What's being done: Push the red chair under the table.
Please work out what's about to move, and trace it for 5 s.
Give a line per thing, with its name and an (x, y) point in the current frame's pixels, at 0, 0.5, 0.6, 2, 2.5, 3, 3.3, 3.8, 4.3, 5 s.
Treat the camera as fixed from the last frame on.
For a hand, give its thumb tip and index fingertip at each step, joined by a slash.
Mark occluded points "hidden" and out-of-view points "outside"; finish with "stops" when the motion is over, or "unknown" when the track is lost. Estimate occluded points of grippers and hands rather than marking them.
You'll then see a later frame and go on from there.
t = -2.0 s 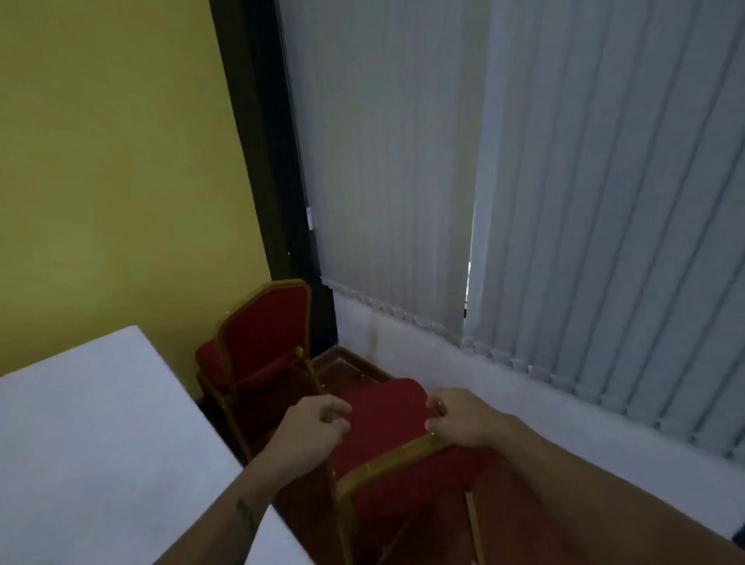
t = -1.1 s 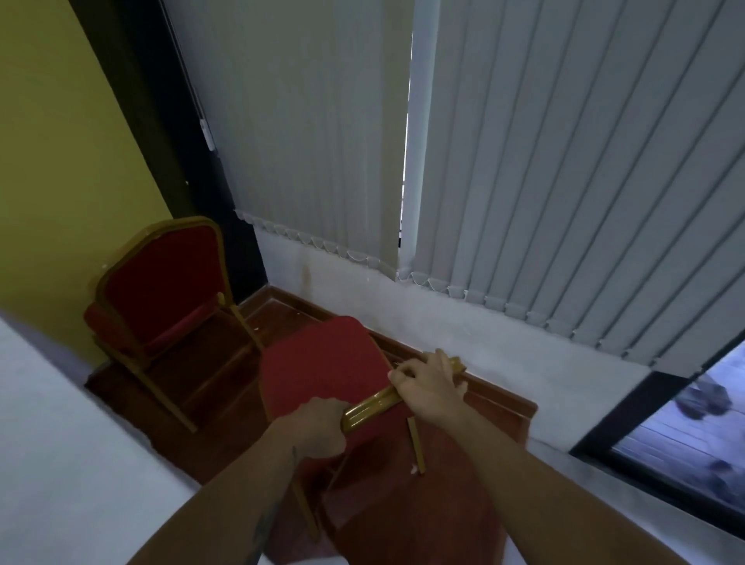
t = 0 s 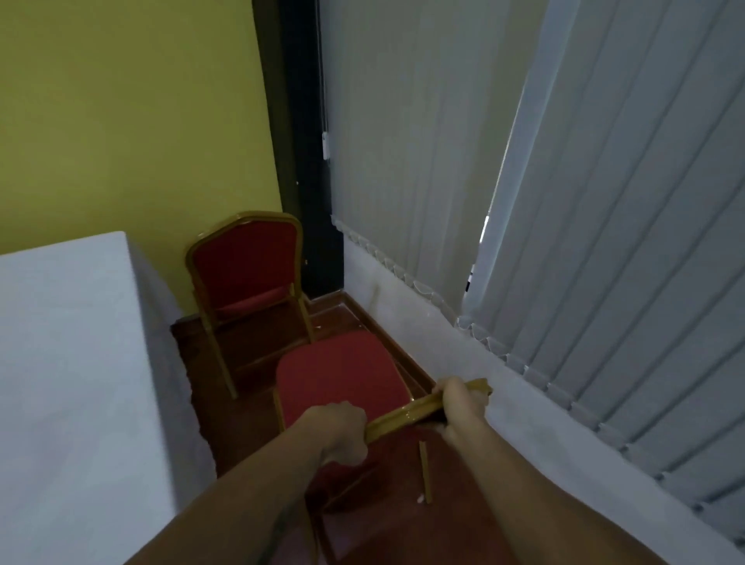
red chair with gold frame: (363, 398) (349, 381) (342, 375) (352, 359) (345, 367) (320, 381) (313, 383) (284, 370) (254, 366) (253, 315)
left hand: (356, 450)/(356, 439) (381, 428)/(371, 420) (376, 421)/(367, 412) (412, 364)/(396, 373) (409, 358)/(395, 364) (393, 350)/(372, 360) (385, 340)/(366, 350) (355, 330)/(332, 341) (321, 332)/(300, 344) (267, 228)/(260, 226)
right hand: (432, 396)/(443, 389) (420, 352)/(421, 346) (412, 346)/(412, 342) (393, 301)/(389, 302) (386, 313)/(378, 304) (361, 311)/(348, 302) (351, 305)/(340, 299) (316, 299)/(304, 300) (283, 300)/(275, 298) (289, 221)/(286, 216)

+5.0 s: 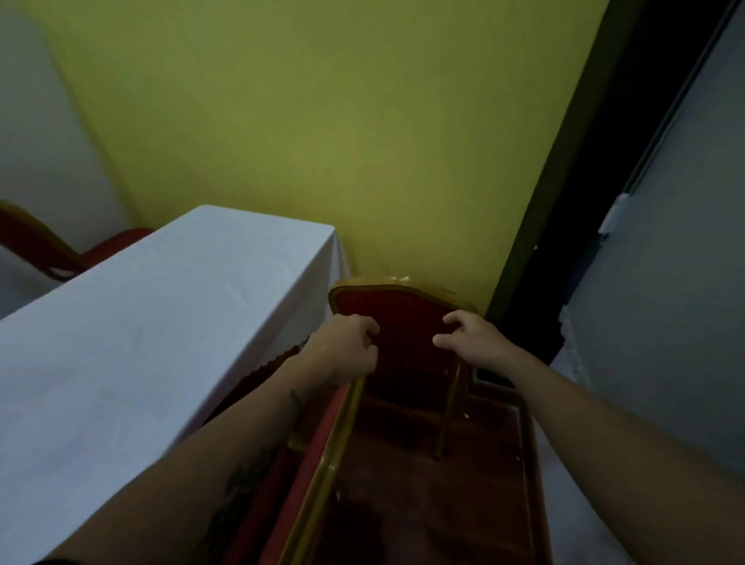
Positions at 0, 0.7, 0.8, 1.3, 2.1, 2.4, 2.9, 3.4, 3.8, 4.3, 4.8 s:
red chair with gold frame: (405, 338) (424, 303) (421, 302) (423, 307) (425, 320) (416, 325) (404, 334) (391, 331) (388, 323) (393, 324) (374, 314)
left hand: (373, 345)/(377, 329) (406, 297)/(404, 291) (399, 293)/(401, 292) (428, 301)/(420, 298) (412, 334)/(408, 333) (422, 346)/(419, 348) (436, 358)/(426, 355) (444, 345)/(430, 345) (442, 336)/(429, 337) (454, 338)/(439, 342) (408, 333)/(400, 326)
right hand: (431, 336)/(443, 319) (445, 312)/(433, 305) (445, 311)/(430, 303) (474, 313)/(449, 307) (473, 295)/(471, 308) (482, 305)/(484, 307) (475, 296)/(477, 298) (452, 281)/(457, 281) (445, 275)/(451, 275) (448, 276)/(453, 277) (411, 270)/(413, 272)

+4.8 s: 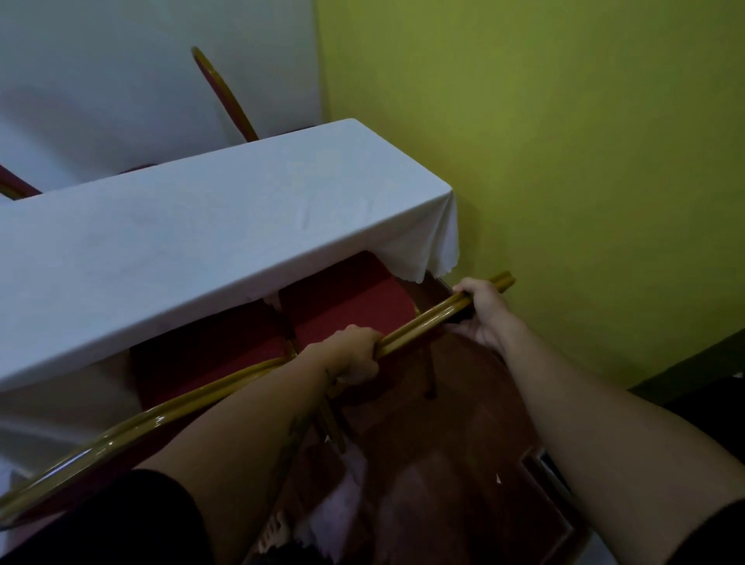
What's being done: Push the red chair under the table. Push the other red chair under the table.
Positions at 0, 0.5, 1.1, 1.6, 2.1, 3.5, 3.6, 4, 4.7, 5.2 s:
red chair with gold frame: (372, 317) (364, 295) (362, 299) (310, 226) stops
red chair with white legs: (17, 186) (17, 186) (17, 186) (17, 186) (17, 186) outside outside (5, 156) (29, 143) (49, 148)
left hand: (374, 364)/(382, 350) (367, 322)/(373, 309) (333, 315)/(338, 307) (106, 311)/(124, 295) outside outside outside outside outside outside
right hand: (449, 292)/(452, 296) (438, 245)/(450, 257) (428, 245)/(457, 249) (203, 272)/(205, 249) outside outside outside outside outside outside

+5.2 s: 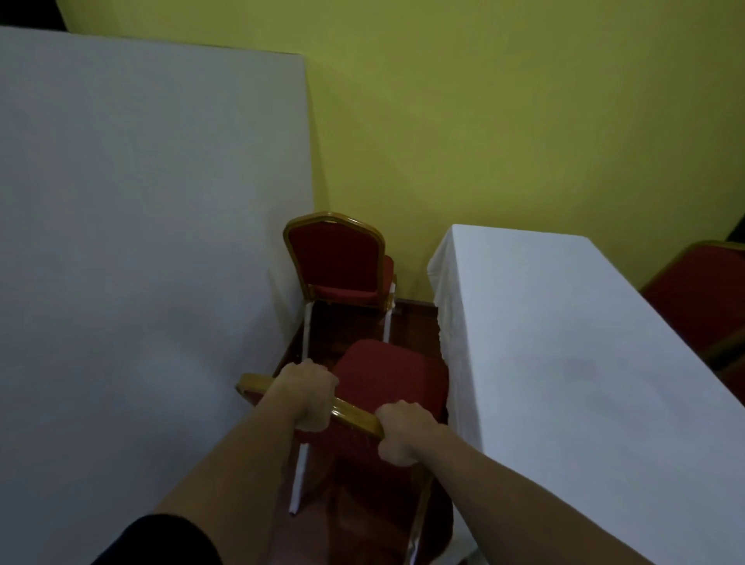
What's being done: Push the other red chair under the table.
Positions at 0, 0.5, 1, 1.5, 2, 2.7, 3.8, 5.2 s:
red chair with white legs: (363, 402) (365, 398) (360, 392) (365, 413) (382, 413) (406, 405) (411, 380) (411, 380)
left hand: (320, 407)/(329, 399) (321, 365)/(271, 365) (287, 347)/(248, 337) (277, 333)/(268, 310) (319, 319)/(313, 292) (349, 316)/(334, 293) (321, 227)/(329, 228) (320, 220)/(325, 228)
right hand: (386, 445)/(383, 437) (388, 431)/(381, 412) (333, 419)/(339, 415) (275, 425)/(290, 419) (294, 400)/(319, 388) (329, 375)/(351, 364) (351, 242)/(368, 241) (356, 234)/(359, 228)

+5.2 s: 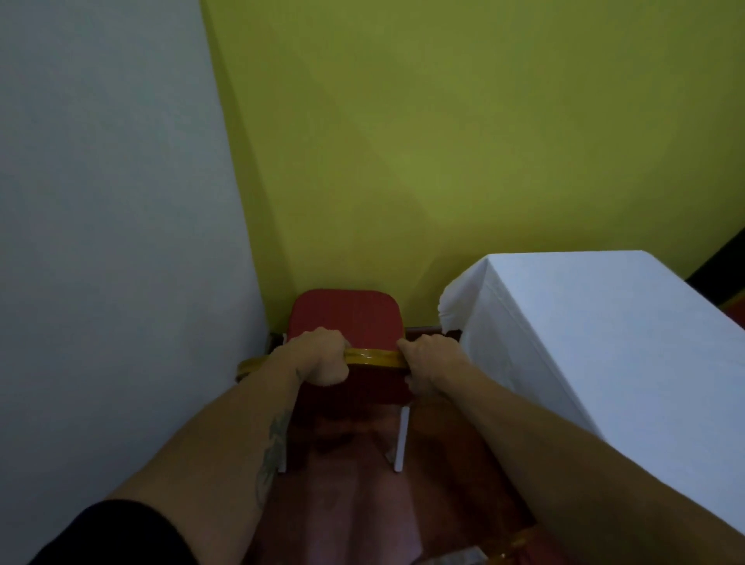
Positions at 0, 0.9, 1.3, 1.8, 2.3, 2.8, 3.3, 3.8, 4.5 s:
red chair with white legs: (347, 355) (381, 371) (384, 374) (375, 398) (398, 400) (441, 389) (461, 386) (465, 402) (470, 410)
left hand: (332, 371)/(343, 379) (302, 354)/(290, 325) (338, 353)/(288, 346) (297, 356)/(278, 339) (329, 340)/(320, 319) (409, 338)/(380, 310) (434, 326)/(399, 292) (458, 380)/(450, 391) (461, 385)/(460, 392)
right hand: (408, 374)/(405, 352) (376, 419)/(394, 398) (399, 434)/(406, 422) (297, 468)/(323, 447) (310, 448)/(353, 387) (391, 435)/(418, 380) (433, 430)/(435, 398) (436, 443)/(453, 401) (491, 525)/(501, 497)

